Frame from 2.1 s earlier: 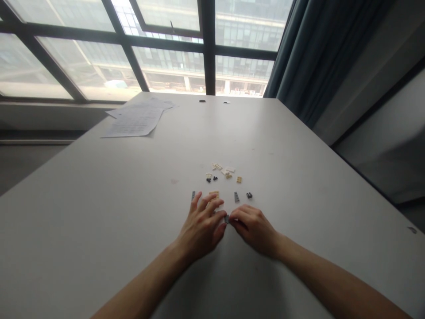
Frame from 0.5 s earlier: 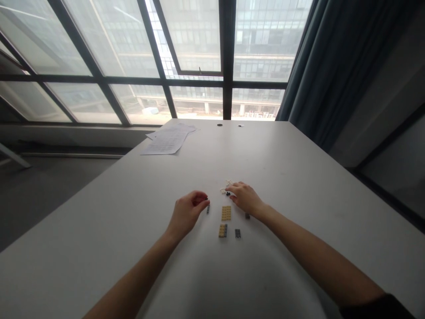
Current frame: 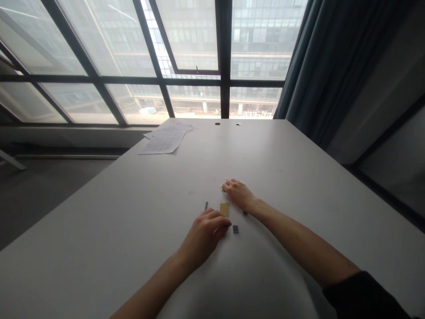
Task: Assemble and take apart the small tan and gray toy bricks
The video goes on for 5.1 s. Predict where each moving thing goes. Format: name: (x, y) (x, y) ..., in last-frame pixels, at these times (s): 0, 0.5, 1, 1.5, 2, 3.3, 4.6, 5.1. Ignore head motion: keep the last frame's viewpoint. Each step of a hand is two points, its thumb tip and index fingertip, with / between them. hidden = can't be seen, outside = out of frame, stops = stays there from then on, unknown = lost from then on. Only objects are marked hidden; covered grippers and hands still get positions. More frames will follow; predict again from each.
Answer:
small black axle piece: (221, 191) (221, 191) (221, 191) (237, 205) (256, 221) (257, 229) (248, 229) (248, 228)
small black axle piece: (245, 203) (268, 218) (262, 218) (272, 217) (271, 214) (259, 224) hidden hidden
left hand: (227, 226)/(232, 229) (260, 234)/(258, 237) (244, 231)/(245, 229) (258, 231)/(253, 232) (258, 224)/(258, 225) (247, 225)/(242, 222) (203, 219)/(204, 220) (203, 218)/(203, 221)
right hand: (227, 189)/(225, 192) (272, 219)/(265, 219) (263, 220)/(259, 216) (273, 220)/(270, 214) (273, 217)/(271, 211) (263, 230)/(258, 222) (255, 232)/(243, 227) (251, 232)/(243, 227)

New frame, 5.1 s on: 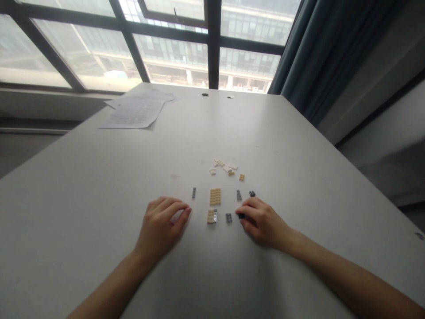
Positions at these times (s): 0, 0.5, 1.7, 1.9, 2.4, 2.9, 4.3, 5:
small tan plate: (242, 177) (242, 177) (227, 198) (224, 199) (230, 202) (250, 207) (250, 214) (251, 215)
white curved piece: (213, 171) (213, 171) (213, 171) (213, 171) (213, 171) (213, 171) hidden (193, 218)
left hand: (188, 209)/(189, 211) (187, 202)/(188, 199) (223, 202)/(225, 199) (220, 196)/(219, 204) (229, 204)/(227, 214) (205, 199)/(206, 203) (215, 171)/(215, 170) (192, 222)/(196, 216)
right hand: (244, 220)/(235, 215) (253, 194)/(248, 186) (231, 193)/(228, 206) (227, 205)/(229, 211) (234, 204)/(232, 198) (252, 212)/(247, 205) (255, 212)/(251, 210) (259, 203)/(255, 200)

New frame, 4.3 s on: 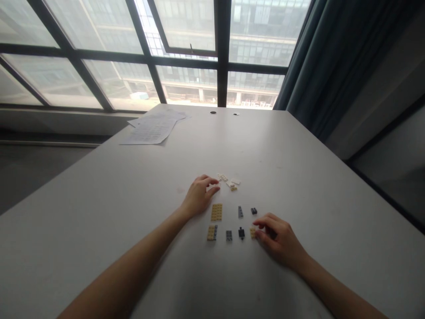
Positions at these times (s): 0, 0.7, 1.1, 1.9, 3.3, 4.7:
flat white tile: (236, 181) (236, 181) (239, 181) (266, 191) (260, 201) (276, 230)
flat white tile: hidden hidden hidden hidden (212, 183) (271, 230)
left hand: (219, 186)/(219, 185) (194, 238)/(198, 231) (193, 239)/(198, 228) (226, 187)/(228, 182) (211, 182)/(218, 183) (259, 235)/(253, 234)
right hand: (257, 231)/(254, 228) (261, 221)/(257, 218) (242, 186)/(238, 179) (265, 193)/(263, 185) (264, 198)/(254, 201) (274, 236)/(270, 224)

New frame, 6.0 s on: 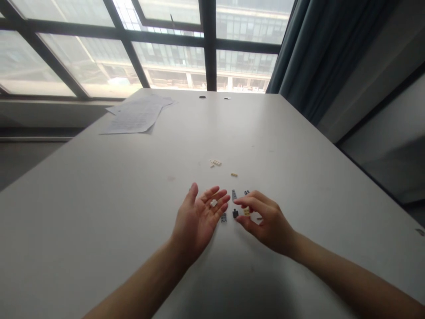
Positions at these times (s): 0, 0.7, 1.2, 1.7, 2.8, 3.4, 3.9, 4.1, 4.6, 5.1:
small white brick: (214, 203) (232, 194) (226, 197) hidden (222, 197) stops
narrow tan strip: (234, 175) (234, 175) (234, 175) (234, 175) (234, 176) (234, 197) (228, 217) (227, 213) (226, 215) (252, 248)
left hand: (199, 185)/(218, 187) (168, 181)/(189, 187) (164, 193)/(169, 197) (170, 197)/(175, 201) (169, 195)/(170, 197) (195, 219)/(197, 214) (225, 217)/(229, 213) (223, 214)/(224, 214) (226, 220)/(223, 221) (252, 253)/(249, 261)
right hand: (239, 217)/(234, 204) (230, 193)/(229, 198) (223, 202)/(225, 195) (225, 198)/(221, 198) (236, 175)/(235, 176) (233, 194)/(234, 203) (229, 212)/(231, 221) (231, 211)/(230, 217) (231, 214)/(230, 216) (260, 250)/(252, 246)

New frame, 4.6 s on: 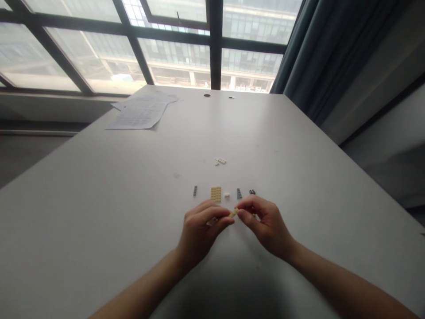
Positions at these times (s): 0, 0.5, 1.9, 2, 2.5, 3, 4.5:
narrow tan strip: (234, 213) (259, 246) (256, 210) stops
narrow white studded plate: (216, 162) (216, 162) (216, 162) (216, 162) (216, 162) (216, 162) (210, 191)
left hand: (233, 217)/(229, 219) (258, 251)/(255, 259) (253, 231)/(253, 212) (253, 231)/(253, 212) (252, 230)/(255, 212) (218, 168)/(213, 157) (213, 199)/(206, 188)
right hand: (238, 212)/(237, 213) (266, 248)/(260, 244) (257, 215)/(254, 207) (257, 215)/(254, 207) (256, 216)/(253, 206) (259, 209)/(256, 203) (267, 202)/(264, 201)

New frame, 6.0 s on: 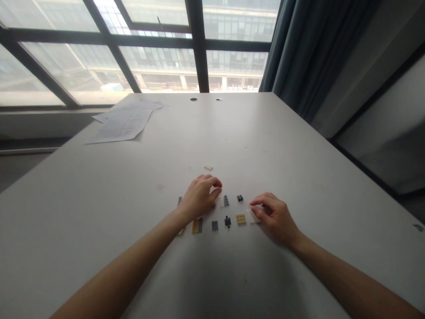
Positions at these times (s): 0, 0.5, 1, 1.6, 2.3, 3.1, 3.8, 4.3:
black square brick: (240, 198) (240, 198) (240, 198) (240, 198) (239, 197) (250, 191) stops
left hand: (220, 190)/(221, 191) (225, 210)/(223, 197) (227, 207)/(227, 199) (216, 208)/(214, 196) (215, 203)/(215, 203) stops
right hand: (254, 207)/(251, 207) (236, 213)/(232, 202) (230, 220)/(227, 207) (246, 195)/(242, 190) (240, 200)/(236, 195) (249, 192)/(245, 191) (249, 192)/(245, 190) (246, 195)/(244, 192)

